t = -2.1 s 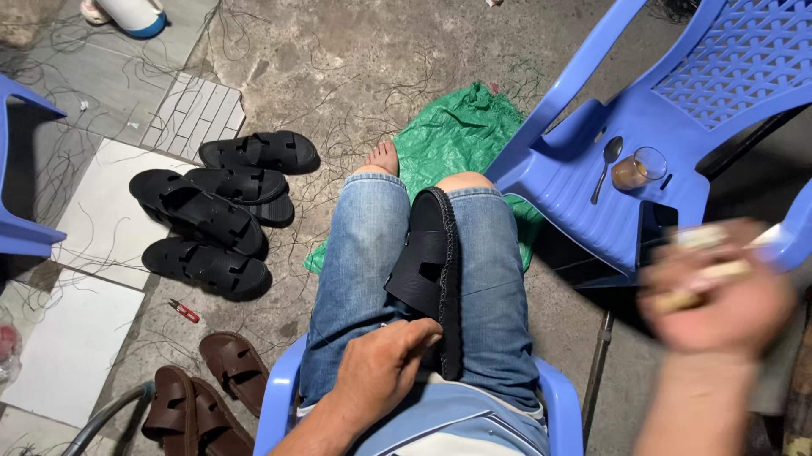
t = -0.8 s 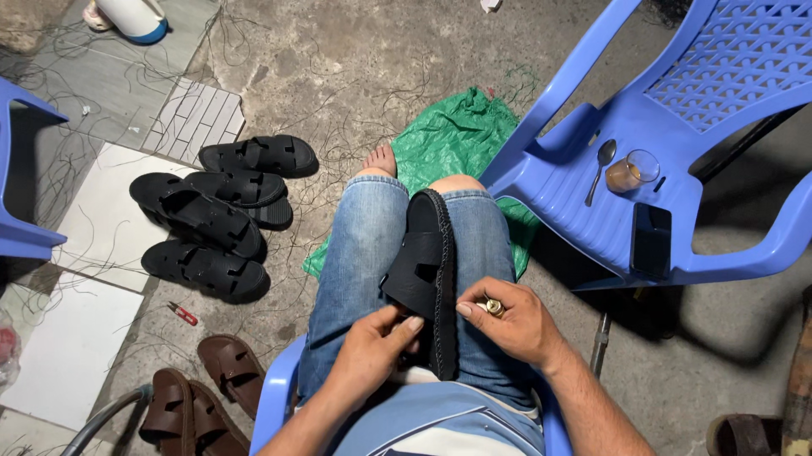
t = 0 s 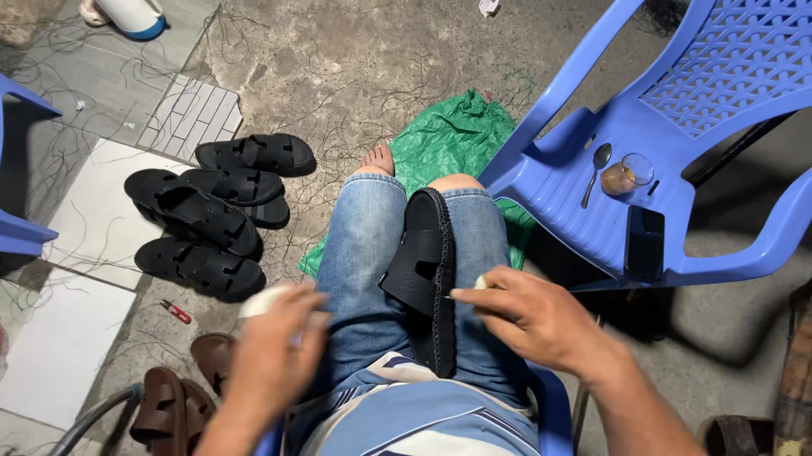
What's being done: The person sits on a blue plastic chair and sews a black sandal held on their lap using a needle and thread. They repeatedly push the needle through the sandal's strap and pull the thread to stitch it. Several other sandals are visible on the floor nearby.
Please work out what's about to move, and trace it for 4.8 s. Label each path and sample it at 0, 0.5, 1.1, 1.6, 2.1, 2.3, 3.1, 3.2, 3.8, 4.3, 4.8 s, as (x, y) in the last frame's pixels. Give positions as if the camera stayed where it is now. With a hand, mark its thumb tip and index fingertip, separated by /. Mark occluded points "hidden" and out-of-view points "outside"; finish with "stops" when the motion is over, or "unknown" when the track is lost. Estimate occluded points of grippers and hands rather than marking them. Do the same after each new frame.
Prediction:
stitching awl needle: hidden hidden hidden hidden hidden hidden (503, 299) (501, 298) (489, 294) (493, 300) (630, 351)
black thread: hidden hidden hidden hidden hidden hidden hidden hidden (450, 290) (493, 279) hidden
left hand: (324, 320)/(327, 299) (427, 312)/(423, 321) (384, 347)/(388, 344) (399, 313)/(399, 308) (413, 319)/(392, 323) (414, 321)/(405, 301) (437, 328)/(435, 317) (430, 328)/(430, 319) (393, 408)/(405, 424) (413, 326)/(413, 334) (217, 333)/(234, 357)
right hand: (486, 317)/(454, 295) (477, 310)/(443, 287) (462, 306)/(445, 284) (457, 306)/(438, 289) (482, 324)/(444, 293) (522, 312)/(475, 279) (471, 310)/(472, 314) (650, 245)/(619, 245) (463, 294)/(461, 290) (460, 301)/(460, 297) (603, 345)/(604, 351)

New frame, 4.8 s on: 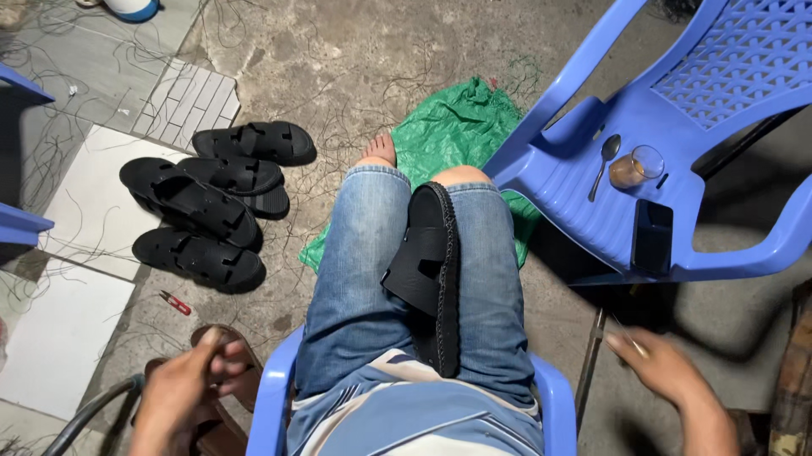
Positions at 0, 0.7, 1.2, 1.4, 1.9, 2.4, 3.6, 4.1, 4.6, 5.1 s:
black sandal: (428, 269) (429, 267) (429, 265) (430, 263) (429, 262) (428, 267) (426, 264) (426, 264) (421, 251) (428, 269)
stitching awl needle: (637, 346) hidden hidden hidden hidden hidden hidden (489, 287) (498, 288) (506, 290)
black thread: hidden hidden hidden hidden hidden (403, 310) hidden hidden hidden (458, 301)
left hand: (218, 330)/(235, 354) (431, 312)/(426, 300) (433, 307)/(438, 304) (440, 307)/(417, 337) (415, 331)/(421, 322) (398, 318)/(402, 305) (462, 308)/(460, 289) (450, 301)/(456, 291) (428, 298)/(435, 290) (417, 329)/(436, 310)
right hand: (610, 340)/(610, 345) (485, 304)/(454, 285) (475, 307)/(448, 282) (464, 308)/(451, 279) (461, 301)/(448, 280) (457, 297)/(443, 284) (529, 301)/(484, 261) (460, 290)/(454, 285) (468, 266)/(462, 265) (474, 300)/(475, 303)

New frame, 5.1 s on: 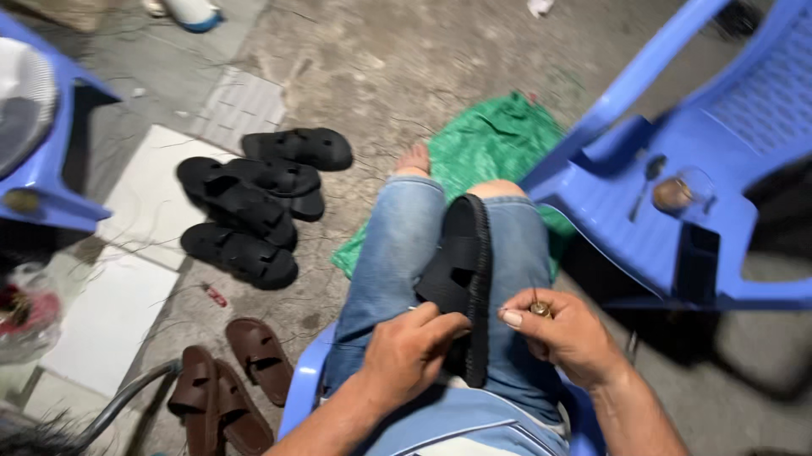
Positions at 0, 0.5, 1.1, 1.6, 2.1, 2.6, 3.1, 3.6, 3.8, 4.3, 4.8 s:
black sandal: (461, 281) (462, 275) (461, 283) (460, 282) (456, 287) (462, 279) (458, 274) (446, 251) (446, 255) (463, 268) (473, 283)
stitching awl needle: (539, 307) (533, 306) (525, 306) (526, 305) (522, 312) (530, 308) (467, 295) (473, 291) (477, 285) (597, 214) hidden
black thread: (490, 315) (598, 313) hidden hidden hidden hidden hidden hidden hidden (507, 246) (444, 285)
left hand: (448, 341)/(468, 323) (434, 342)/(432, 320) (423, 406)/(416, 402) (439, 335)/(439, 318) (436, 339)/(452, 340) (307, 299)/(299, 282) (415, 311)/(420, 306) (451, 293)/(436, 216) (441, 282)/(433, 220) (485, 300)/(487, 291) (189, 260)/(148, 249)
right hand: (505, 315)/(506, 318) outside (496, 303)/(503, 307) (496, 303)/(495, 304) (488, 309)/(487, 307) (499, 314)/(494, 298) (479, 306)/(484, 300) (461, 299)/(471, 298) (452, 288)/(447, 279) (533, 213)/(527, 206) (567, 312)/(541, 287)

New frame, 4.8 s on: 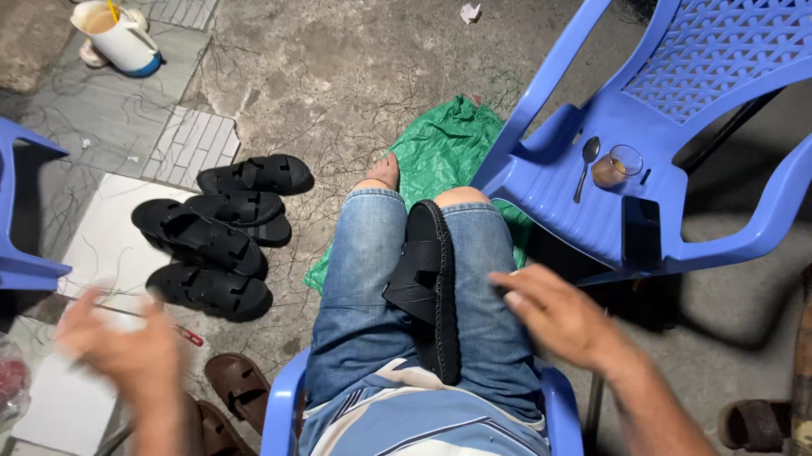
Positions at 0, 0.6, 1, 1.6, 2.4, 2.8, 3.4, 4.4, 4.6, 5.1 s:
stitching awl needle: hidden hidden hidden hidden hidden (438, 279) (437, 283) (436, 282) (439, 284) (500, 304)
black thread: (403, 290) hidden hidden hidden hidden hidden hidden hidden hidden (424, 290)
left hand: (143, 298)/(99, 292) (439, 311)/(424, 277) (441, 314)/(427, 279) (440, 305)/(435, 291) (432, 313)/(434, 319) (421, 285)/(412, 272) (422, 298)/(422, 289) (419, 286)/(416, 279) (420, 294)/(444, 271) (414, 299)/(408, 284)
right hand: (513, 299)/(489, 279) (478, 300)/(449, 285) (478, 301)/(448, 284) (464, 302)/(446, 280) (462, 306)/(445, 280) (458, 308)/(448, 282) (457, 313)/(449, 282) (449, 303)/(446, 280) (451, 304)/(444, 288) (472, 307)/(466, 296)

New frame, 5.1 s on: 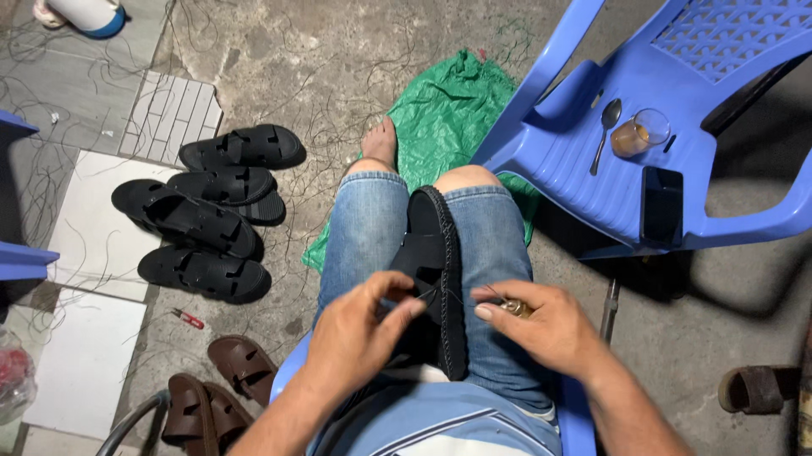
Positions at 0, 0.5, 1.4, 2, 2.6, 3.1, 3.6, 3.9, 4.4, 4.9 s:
stitching awl needle: (513, 307) (474, 319) (482, 338) (497, 308) (507, 284) (483, 282) (461, 281) (450, 280) stops
black thread: (429, 294) (428, 311) (426, 307) (455, 296) hidden hidden (344, 298) (339, 301) (420, 300) (426, 280)
left hand: (419, 307)/(411, 288) (433, 331)/(420, 298) (409, 335)/(404, 338) (426, 308)/(430, 283) (365, 307)/(379, 310) (430, 319)/(419, 285) (445, 307)/(446, 293) (447, 303)/(446, 292) (401, 343)/(403, 348) (421, 295)/(421, 274)
right hand: (482, 312)/(475, 297) (447, 318)/(433, 304) (460, 338)/(459, 336) (479, 303)/(461, 294) (500, 291)/(480, 272) (485, 306)/(451, 285) (479, 304)/(457, 278) (480, 290)/(456, 277) (468, 307)/(455, 283) (467, 305)/(452, 281)

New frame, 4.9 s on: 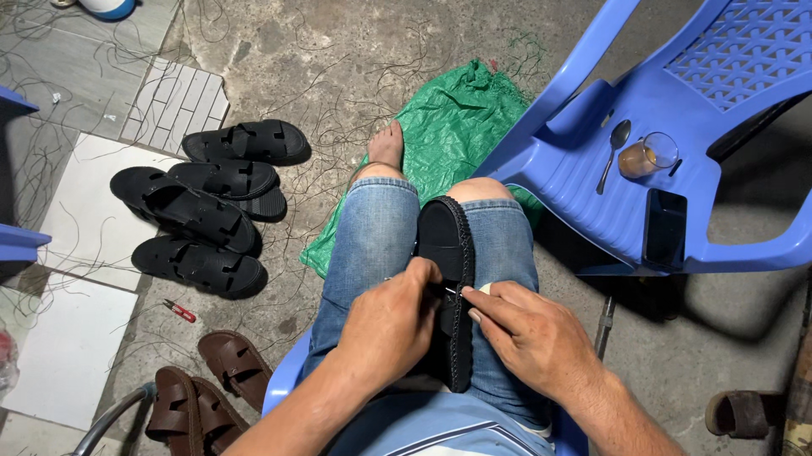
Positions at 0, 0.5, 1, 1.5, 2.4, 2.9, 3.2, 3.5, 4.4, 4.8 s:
stitching awl needle: (455, 293) (473, 301) (491, 309) (511, 318) (504, 303) (509, 309) (501, 303) (502, 306) (472, 294) (462, 290)
black thread: (436, 289) (448, 293) (461, 299) (463, 299) (468, 299) (467, 301) (460, 297) (431, 297) (342, 295) (343, 304)
left hand: (431, 303)/(432, 283) (435, 296)/(434, 279) (433, 298)/(440, 288) (433, 330)/(432, 303) (422, 362)/(432, 373) (449, 311)/(426, 284) (428, 299)/(439, 279) (435, 332)/(440, 333) (451, 315)/(445, 298) (457, 307)/(456, 298)
right hand: (477, 317)/(464, 292) (471, 319)/(461, 293) (538, 325)/(515, 281) (482, 322)/(465, 312) (481, 299)/(483, 288) (479, 306)/(478, 303) (475, 302)/(478, 304) (489, 328)/(470, 292) (499, 310)/(466, 287) (488, 309)/(468, 287)

